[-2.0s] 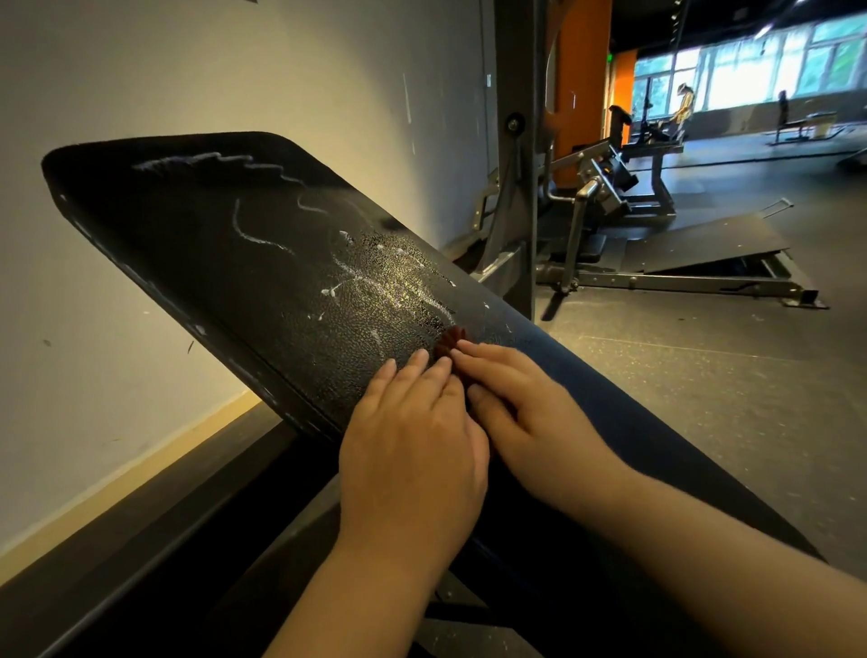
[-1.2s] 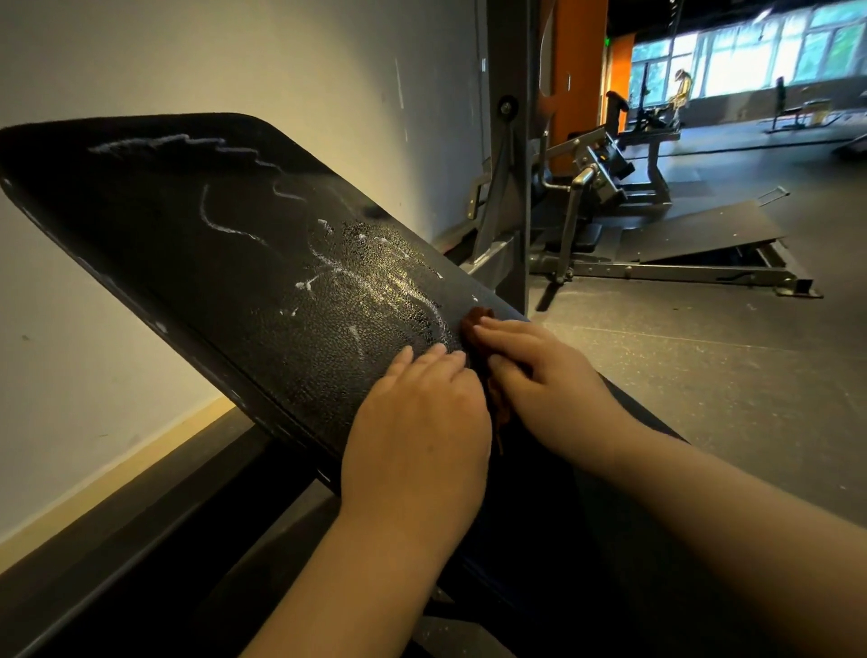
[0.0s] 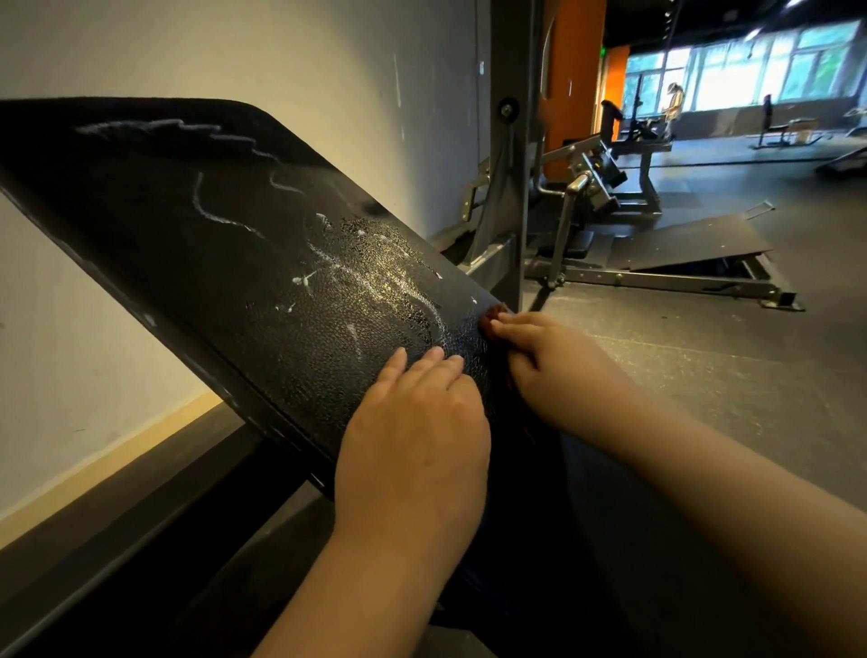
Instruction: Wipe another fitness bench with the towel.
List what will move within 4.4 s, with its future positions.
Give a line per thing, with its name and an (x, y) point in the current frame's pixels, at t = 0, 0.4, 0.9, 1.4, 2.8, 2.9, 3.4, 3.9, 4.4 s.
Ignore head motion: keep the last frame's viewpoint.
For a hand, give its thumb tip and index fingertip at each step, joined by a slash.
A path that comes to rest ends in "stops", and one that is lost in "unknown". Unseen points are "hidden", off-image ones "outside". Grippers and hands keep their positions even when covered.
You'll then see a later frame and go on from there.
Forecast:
dark red towel: (494, 323) (481, 304) (449, 298) (440, 322) (487, 301) (474, 309) (448, 353) (438, 364) (461, 362)
left hand: (457, 424)/(459, 398) (456, 415)/(460, 401) (463, 401)/(465, 403) (475, 438)/(474, 423) (478, 437)/(481, 423) (478, 437)/(479, 426) (474, 432)/(472, 414) (461, 488)/(455, 446) (431, 488)/(401, 426)
right hand: (508, 348)/(484, 313) (490, 320)/(473, 290) (466, 320)/(445, 287) (465, 355)/(435, 319) (502, 318)/(482, 292) (494, 334)/(466, 302) (488, 386)/(449, 348) (478, 402)/(435, 365) (495, 386)/(458, 342)

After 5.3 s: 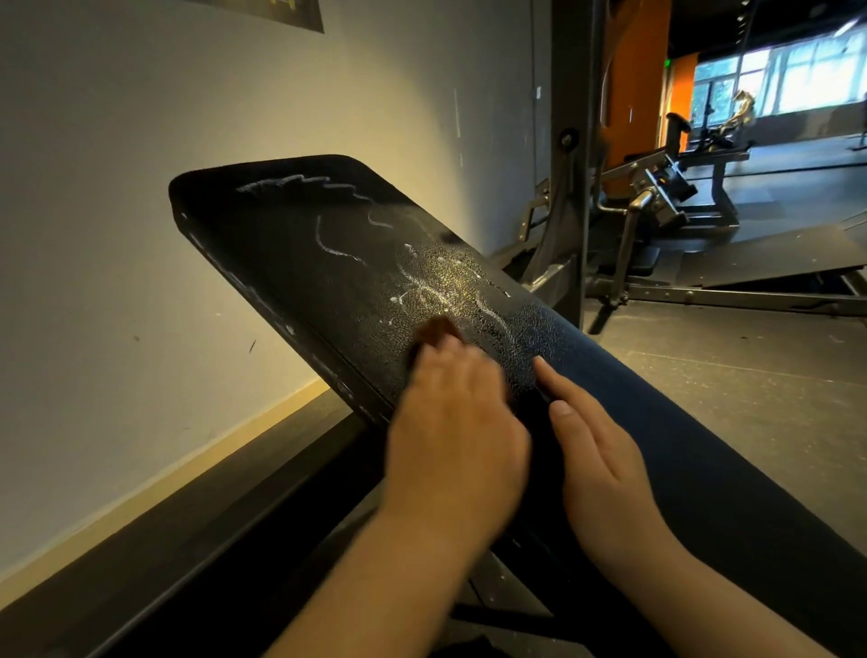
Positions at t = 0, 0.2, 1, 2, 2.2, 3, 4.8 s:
dark red towel: (438, 335) (501, 370) (491, 362) (484, 343) (438, 314) (417, 307) (492, 352)
left hand: (503, 416)/(495, 380) (531, 428)/(535, 406) (520, 414)/(530, 387) (502, 389)/(518, 360) (475, 369)/(481, 335) (445, 347)/(449, 305) (543, 430)/(546, 416)
right hand: (562, 411)/(539, 361) (572, 406)/(543, 358) (561, 405)/(536, 360) (575, 399)/(545, 360) (575, 403)/(546, 362) (571, 403)/(543, 360) (547, 409)/(530, 381)

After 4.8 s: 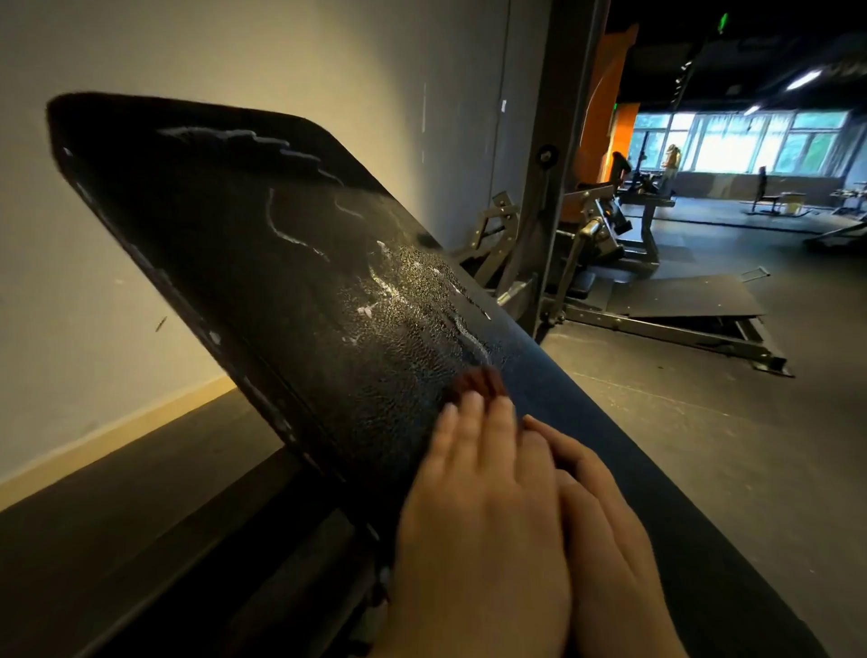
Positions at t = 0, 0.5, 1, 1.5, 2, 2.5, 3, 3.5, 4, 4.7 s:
dark red towel: (478, 388) (486, 358) (492, 334) (483, 332) (455, 349) (477, 349) (473, 348) (472, 344) (488, 324) (471, 348)

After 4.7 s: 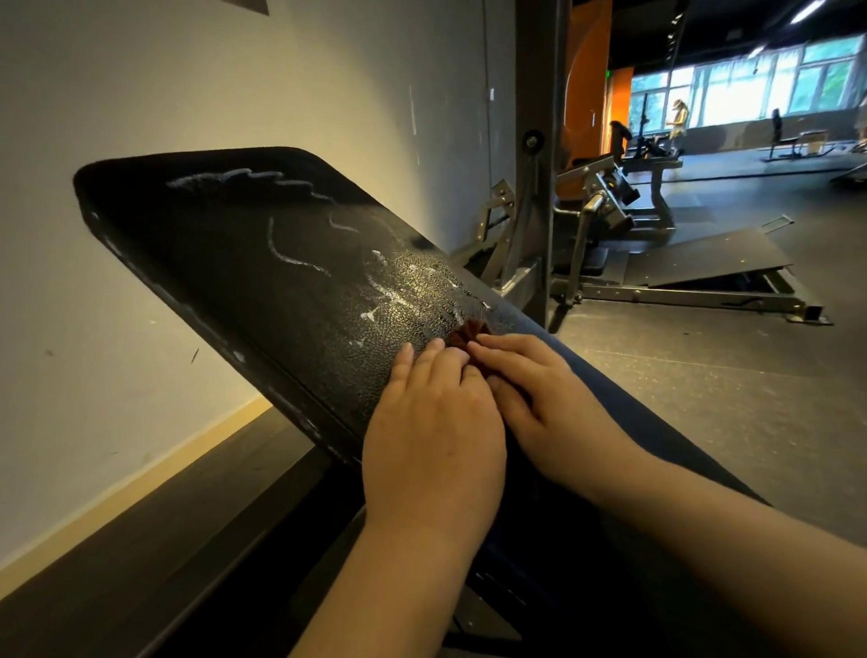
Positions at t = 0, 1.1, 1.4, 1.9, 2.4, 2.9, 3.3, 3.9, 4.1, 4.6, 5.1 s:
dark red towel: (469, 338) (508, 318) (507, 309) (521, 325) (512, 350) (499, 353) (476, 319) (485, 297) (480, 303) (466, 312) (474, 312)
left hand: (472, 403)/(469, 378) (471, 413)/(461, 383) (479, 400)/(462, 388) (485, 402)/(468, 379) (486, 381)/(474, 350) (491, 387)/(477, 347) (482, 404)/(466, 387) stops
right hand: (489, 379)/(465, 342) (524, 329)/(513, 302) (522, 325)/(510, 298) (534, 343)/(522, 311) (534, 380)/(516, 343) (526, 397)/(498, 350) (497, 347)/(476, 311) (508, 314)/(488, 288) (498, 323)/(474, 297) (498, 330)/(469, 305) (508, 331)/(477, 304)

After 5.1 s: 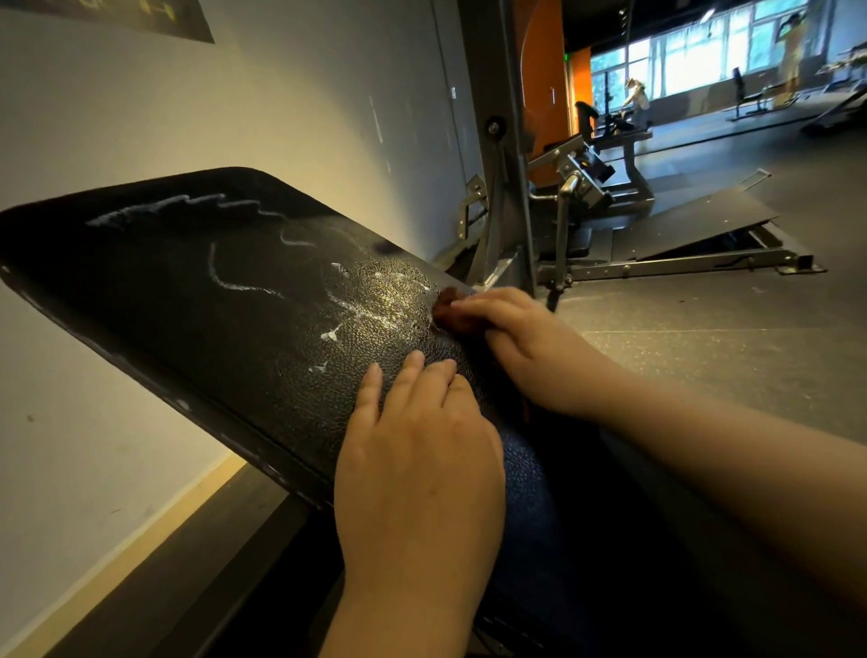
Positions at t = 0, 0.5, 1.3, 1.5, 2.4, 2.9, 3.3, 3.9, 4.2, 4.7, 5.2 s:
dark red towel: (452, 313) (466, 310) (422, 344) (468, 299) (434, 324) (464, 352) (490, 345) (467, 300) (519, 339) (510, 331) (522, 352)
left hand: (470, 414)/(453, 397) (473, 414)/(460, 403) (461, 425)/(461, 406) (460, 429)/(462, 408) (450, 419)/(432, 356) (543, 393)/(473, 331) (524, 410)/(515, 346) (439, 331)/(456, 306) (515, 386)/(539, 352) (496, 366)/(514, 335) (535, 414)/(548, 358)
right hand: (491, 329)/(454, 304) (498, 330)/(466, 303) (463, 382)/(419, 349) (490, 314)/(462, 289) (467, 350)/(437, 315) unknown

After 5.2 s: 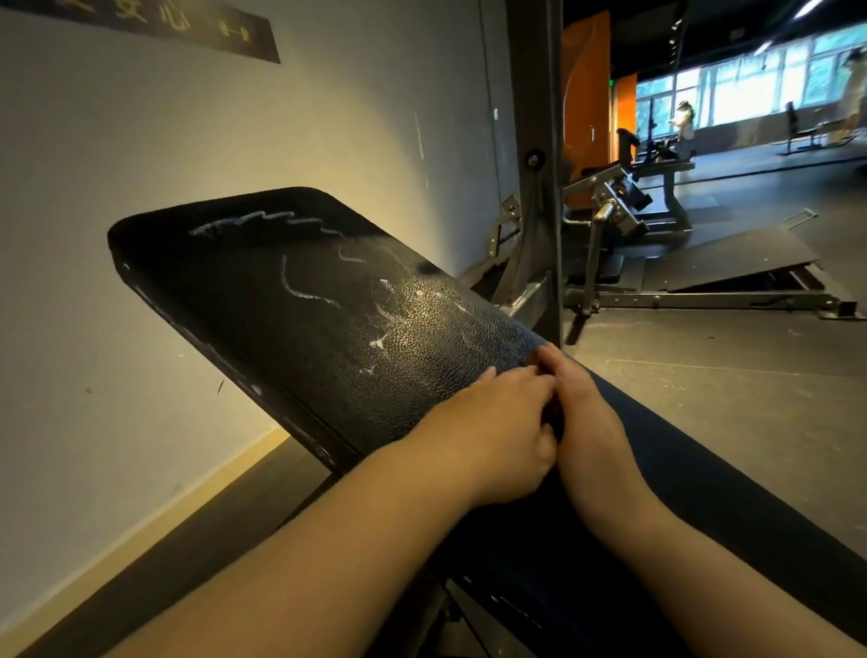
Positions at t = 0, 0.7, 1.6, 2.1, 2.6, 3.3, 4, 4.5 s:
dark red towel: (543, 373) (485, 362) (453, 356) (458, 341) (472, 313) (430, 325) (440, 291) (462, 310)
left hand: (550, 428)/(566, 380) (454, 428)/(459, 401) (454, 425)/(454, 406) (439, 399)/(454, 388) (437, 412)/(449, 396) (437, 412)/(448, 390) (436, 408)/(450, 389) (437, 404)/(451, 387)
right hand: (566, 365)/(532, 338) (488, 380)/(467, 375) (484, 374)/(439, 343) (483, 350)/(450, 331) (487, 322)/(463, 295) (450, 345)/(419, 314) (456, 299)/(429, 275) (479, 318)/(454, 291)

